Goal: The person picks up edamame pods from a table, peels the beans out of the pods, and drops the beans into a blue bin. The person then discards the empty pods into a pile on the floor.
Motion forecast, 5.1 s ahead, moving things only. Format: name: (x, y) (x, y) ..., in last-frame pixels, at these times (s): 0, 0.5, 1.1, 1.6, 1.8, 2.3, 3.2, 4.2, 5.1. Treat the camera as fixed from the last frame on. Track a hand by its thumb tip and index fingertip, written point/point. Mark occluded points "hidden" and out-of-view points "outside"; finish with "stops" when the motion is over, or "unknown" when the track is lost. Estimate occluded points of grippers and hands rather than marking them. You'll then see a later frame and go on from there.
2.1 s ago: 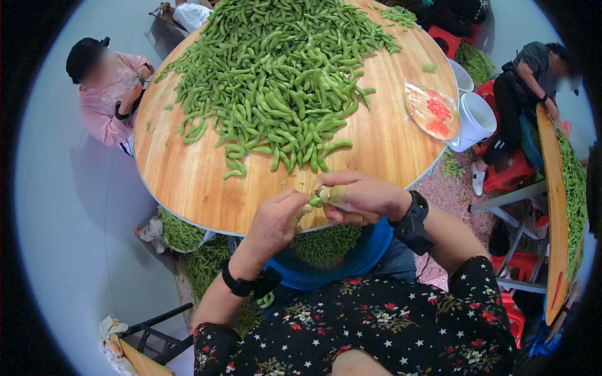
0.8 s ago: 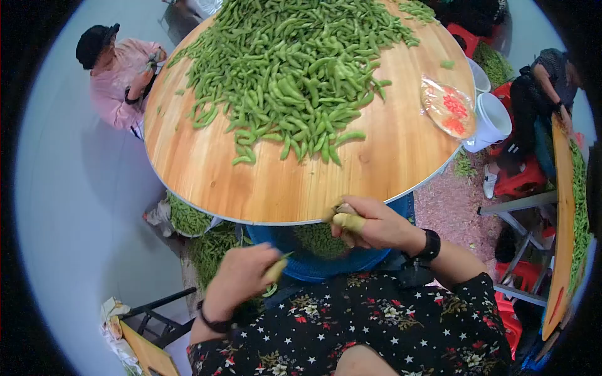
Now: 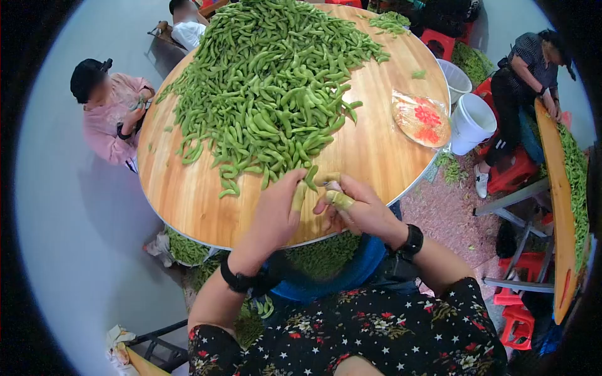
small metal blade: (332, 186) (302, 200) (296, 195) (291, 192) (305, 183) (293, 193) (319, 200) (314, 206) (327, 199)
green edamame pod: (311, 178) (289, 194) (286, 192) (280, 188) (283, 191) (287, 196) (303, 194) (304, 203) hidden
left hand: (302, 189)/(304, 176) (279, 209)/(282, 183) (279, 206)/(281, 188) (271, 200)/(275, 193) (280, 205)/(278, 190) (288, 208)/(286, 199) (287, 208)/(287, 203) (294, 225)/(292, 226) (255, 259)/(248, 249)
right hand: (329, 190)/(318, 186) (299, 206)/(289, 198) (294, 196)/(283, 195) (286, 199)/(289, 199) (287, 196)/(295, 183) (296, 201)/(294, 188) (305, 206)/(307, 209) (298, 215)/(301, 215) (302, 259)/(297, 252)

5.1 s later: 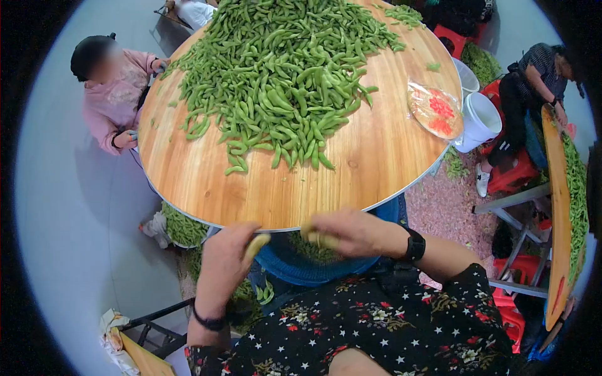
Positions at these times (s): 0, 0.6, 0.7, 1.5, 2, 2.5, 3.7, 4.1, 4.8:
small metal blade: (344, 179) (352, 175) (347, 178) (328, 182) (323, 189) (324, 189) (338, 232) (341, 234) (369, 232)
green edamame pod: hidden (312, 162) (307, 159) (313, 172) (313, 182) (313, 184) (329, 238) (329, 251) hidden
left hand: (264, 240)/(257, 230) (294, 173)/(296, 161) (294, 175)/(298, 160) (301, 191)/(309, 163) (298, 195)/(312, 176) (312, 204)/(313, 188) (330, 249)/(331, 233) (317, 253)/(315, 248) (309, 241)/(312, 229)
right hand: (316, 241)/(311, 234) (350, 182)/(345, 180) (346, 186)/(340, 181) (325, 189)/(317, 186) (324, 181)/(313, 176) (321, 191)/(319, 198) (343, 238)/(345, 229) (340, 243)/(340, 237) (363, 244)/(358, 240)

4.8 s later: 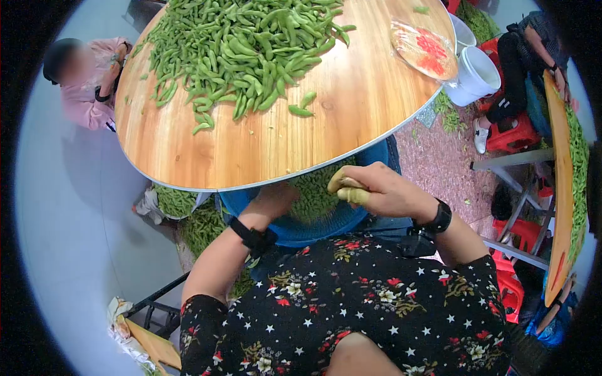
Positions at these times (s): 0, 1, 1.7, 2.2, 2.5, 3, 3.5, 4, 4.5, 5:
small metal blade: (349, 182) (272, 73) (307, 93) (290, 106) (288, 111) (292, 116) (293, 112) (303, 102) (315, 124) (315, 133)
green edamame pod: hidden hidden hidden (270, 95) (272, 105) (277, 117) (279, 111) (287, 107) (291, 137) (289, 138)
left hand: (292, 197)/(295, 184) (207, 236)/(198, 225) (227, 61)/(240, 50) (265, 110)/(259, 93) (262, 118)/(267, 98) (271, 140)/(276, 106) (269, 127)/(272, 112) (280, 135)/(276, 119) (289, 147)/(282, 120) (291, 148)/(291, 130)
right hand: (342, 197)/(337, 192) (277, 77)/(275, 70) (299, 99)/(293, 97) (283, 111)/(276, 112) (282, 112)/(276, 113) (284, 125)/(275, 124) (285, 118)/(286, 127) (282, 115)/(291, 114) (300, 137)/(310, 130) (301, 143)/(308, 131)

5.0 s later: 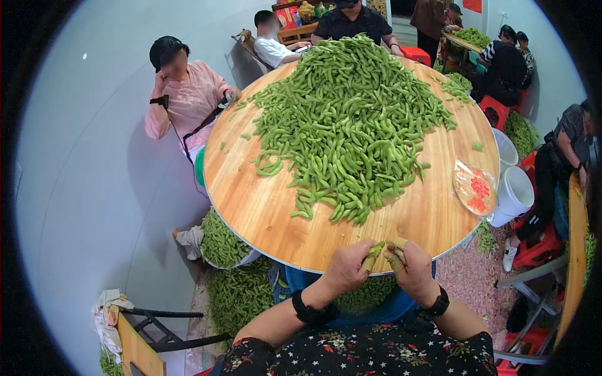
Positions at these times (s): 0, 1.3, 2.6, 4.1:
small metal blade: (397, 251) (401, 260) (406, 252) (378, 285)
left hand: (374, 256)/(377, 243) (372, 245)/(371, 239) (375, 262)/(377, 257) (305, 284)/(298, 273)
right hand: (386, 255)/(392, 248) (392, 266)/(393, 263) (389, 258)/(390, 248) (374, 292)/(373, 289)

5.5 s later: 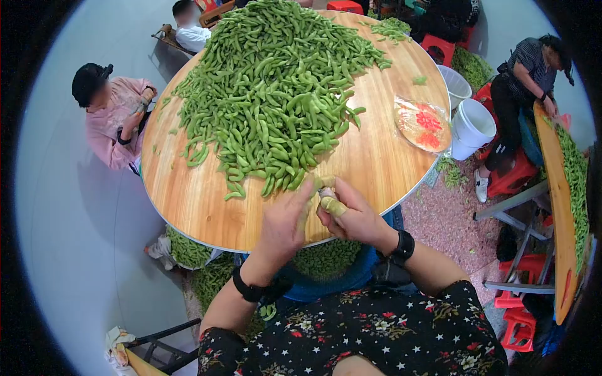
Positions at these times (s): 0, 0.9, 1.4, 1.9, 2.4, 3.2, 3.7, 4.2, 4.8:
small metal blade: (326, 193) (323, 193) (331, 179) (325, 200) (327, 199) (333, 197) (330, 210) (324, 207) (316, 203)
green edamame pod: (314, 187) (308, 188) (301, 185) (301, 189) (294, 194) (314, 213) hidden hidden hidden
left hand: (309, 204)/(308, 178) (303, 202)/(304, 196) (293, 202)/(293, 192) (292, 204)/(291, 191) (301, 198)/(306, 189) (311, 225)/(309, 220) (311, 226)/(308, 223) (260, 272)/(251, 265) (264, 172)/(265, 155)
right hand: (322, 199)/(314, 192) (320, 198)/(321, 191) (324, 187)/(326, 175) (318, 205)/(319, 197) (313, 206)/(322, 207) (320, 207)/(313, 210) (321, 222)/(324, 215) (322, 262)/(318, 255) (315, 211)/(303, 208)

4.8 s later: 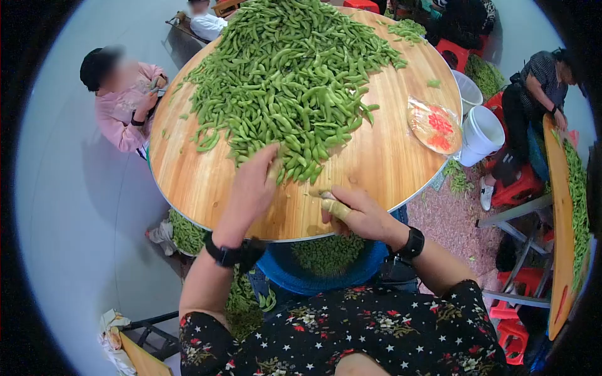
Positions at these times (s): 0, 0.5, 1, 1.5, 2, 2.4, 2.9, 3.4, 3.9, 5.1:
small metal blade: (326, 195) (326, 191) (334, 210) (328, 198) (321, 191) (333, 177) (334, 177) (331, 183) (326, 174) (341, 162)
green edamame pod: hidden (317, 180) (329, 201) (322, 189) (313, 181) (313, 180) (313, 179) (314, 179) (315, 179) (324, 179)
left hand: (276, 161)/(278, 144) (307, 196)/(313, 173) (309, 216)/(322, 193) (308, 196)/(321, 182) (308, 196)/(309, 184) (305, 194)/(309, 180) (317, 197)/(314, 192) (314, 197)/(312, 192) (312, 190)/(314, 180) (311, 191)/(316, 180)
right hand: (325, 202)/(313, 199) (324, 195)/(313, 189) (328, 211)/(320, 206) (329, 195)/(316, 196) (318, 197)/(315, 202) (319, 186)/(323, 177) (315, 186)/(326, 189) (315, 194)/(314, 187) (318, 181)/(314, 175) (329, 172)/(325, 166)

